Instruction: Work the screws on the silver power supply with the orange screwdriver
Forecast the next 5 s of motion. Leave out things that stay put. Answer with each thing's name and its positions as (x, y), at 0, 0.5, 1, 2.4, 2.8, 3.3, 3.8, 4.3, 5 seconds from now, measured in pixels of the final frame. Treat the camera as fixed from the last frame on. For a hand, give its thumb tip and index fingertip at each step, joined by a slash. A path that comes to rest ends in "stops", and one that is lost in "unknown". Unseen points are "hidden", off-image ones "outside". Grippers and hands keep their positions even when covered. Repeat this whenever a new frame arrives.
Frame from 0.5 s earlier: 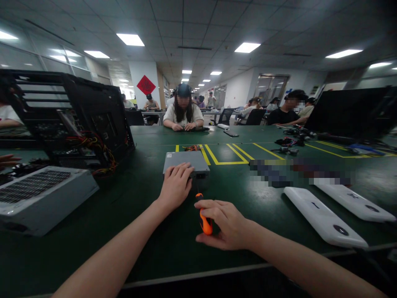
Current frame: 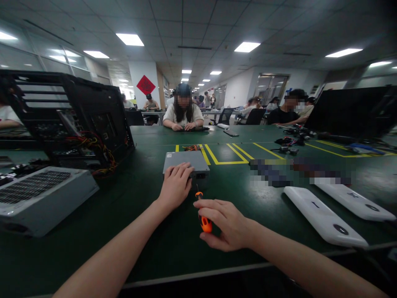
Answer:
orange and black screwdriver: (202, 211) (202, 211) (204, 209) (201, 209) (206, 203) (211, 200) (205, 208) (204, 211) (202, 211)
right hand: (202, 238)/(198, 216) (202, 236)/(195, 215) (207, 231)/(198, 214) (203, 233)/(197, 216) (208, 227)/(200, 212) (214, 217)/(208, 202) (202, 233)/(202, 214) (200, 235)/(200, 215) (202, 236)/(196, 213)

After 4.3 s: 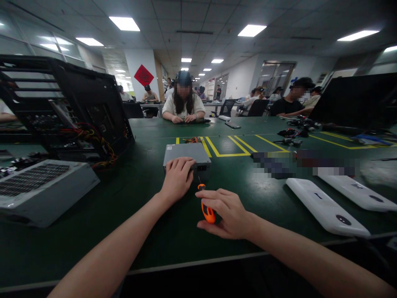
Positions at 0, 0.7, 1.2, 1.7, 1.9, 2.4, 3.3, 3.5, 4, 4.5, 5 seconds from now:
left hand: (191, 172)/(196, 162) (191, 171)/(196, 162) (191, 171)/(196, 162) (191, 172)/(196, 162) (191, 172)/(196, 163) (191, 172)/(196, 162) (190, 172)/(196, 163) (191, 172)/(196, 162) (193, 173)/(199, 163) (197, 174)/(200, 173) (193, 173)/(198, 167)
right hand: (201, 226)/(201, 206) (203, 227)/(197, 204) (201, 226)/(196, 210) (204, 224)/(198, 212) (202, 224)/(204, 208) (204, 221)/(203, 204) (211, 222)/(203, 201) (204, 230)/(198, 206) (208, 223)/(200, 202) (204, 222)/(197, 207) (203, 225)/(200, 207)

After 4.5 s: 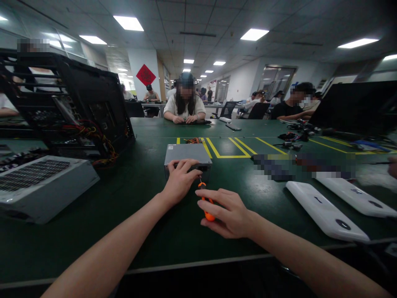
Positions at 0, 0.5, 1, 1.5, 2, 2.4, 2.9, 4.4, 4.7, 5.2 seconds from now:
orange and black screwdriver: (206, 200) (205, 202) (211, 200) (217, 191) (210, 189) (210, 187) (209, 194) (208, 196) (209, 199) (213, 198)
right hand: (205, 223)/(199, 207) (204, 226)/(202, 207) (207, 222)/(207, 204) (215, 206)/(216, 193) (213, 195)/(202, 188) (212, 198)/(206, 188) (208, 192)/(208, 189) (209, 204)/(204, 193) (205, 209)/(200, 204) (213, 204)/(207, 198)

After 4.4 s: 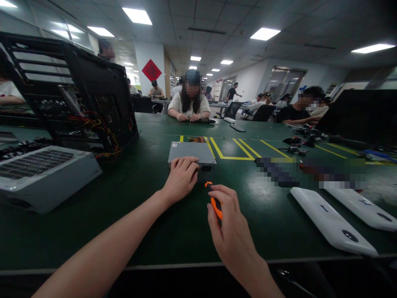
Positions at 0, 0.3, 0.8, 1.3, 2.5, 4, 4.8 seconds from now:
orange and black screwdriver: (213, 198) (214, 201) (218, 200) (219, 199) (219, 198) (221, 196) (222, 197)
left hand: (196, 173)/(199, 171) (196, 173)/(200, 171) (196, 173)/(200, 171) (196, 173)/(200, 170) (196, 173)/(202, 169) (198, 170)/(201, 162) (197, 170)/(201, 163)
right hand: (214, 206)/(209, 195) (210, 211)/(204, 205) (218, 206)/(212, 200) (218, 205)/(215, 195) (221, 204)/(215, 194) (218, 201)/(218, 194) (221, 202)/(219, 193)

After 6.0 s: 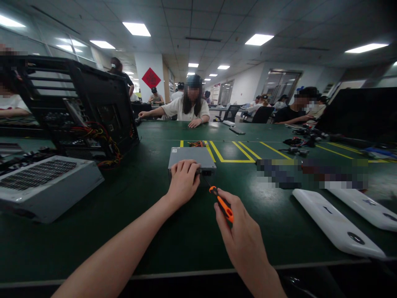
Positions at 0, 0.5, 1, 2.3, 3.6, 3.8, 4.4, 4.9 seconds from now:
orange and black screwdriver: (220, 201) (219, 201) (220, 201) (216, 202) (255, 210) (261, 212) (223, 204) (222, 203)
left hand: (197, 175)/(201, 167) (197, 174)/(200, 167) (198, 174)/(201, 167) (199, 173)/(200, 167) (208, 185)/(213, 181) (214, 193)/(221, 190) (210, 196)/(211, 197) (205, 193)/(208, 195)
right hand: (220, 207)/(217, 195) (219, 206)/(215, 194) (219, 207)/(216, 194) (216, 209)/(212, 197) (252, 211)/(253, 207) (258, 210)/(260, 206) (224, 213)/(217, 204) (224, 213)/(214, 204)

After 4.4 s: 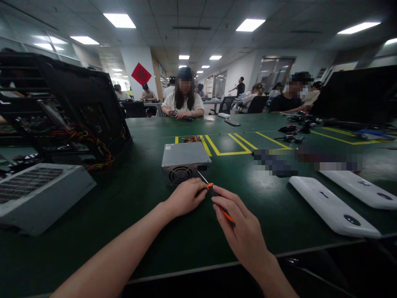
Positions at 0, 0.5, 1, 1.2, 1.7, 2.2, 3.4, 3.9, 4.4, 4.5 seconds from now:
orange and black screwdriver: (218, 199) (217, 199) (215, 194) (210, 199) (208, 203) (202, 199) (207, 202) stops
left hand: (206, 191)/(208, 193) (200, 189)/(204, 190) (187, 172)/(191, 173) (196, 179)/(201, 173) (200, 186)/(205, 182) (198, 185)/(204, 179) (196, 177)/(201, 167) (189, 171)/(191, 161) stops
right hand: (220, 209)/(212, 200) (219, 209)/(209, 200) (217, 207)/(211, 199) (212, 216)/(202, 206) (212, 221)/(202, 204) (201, 219)/(194, 209) (207, 230)/(206, 207) (205, 234)/(204, 210) (208, 232)/(204, 208) (209, 230)/(201, 208)

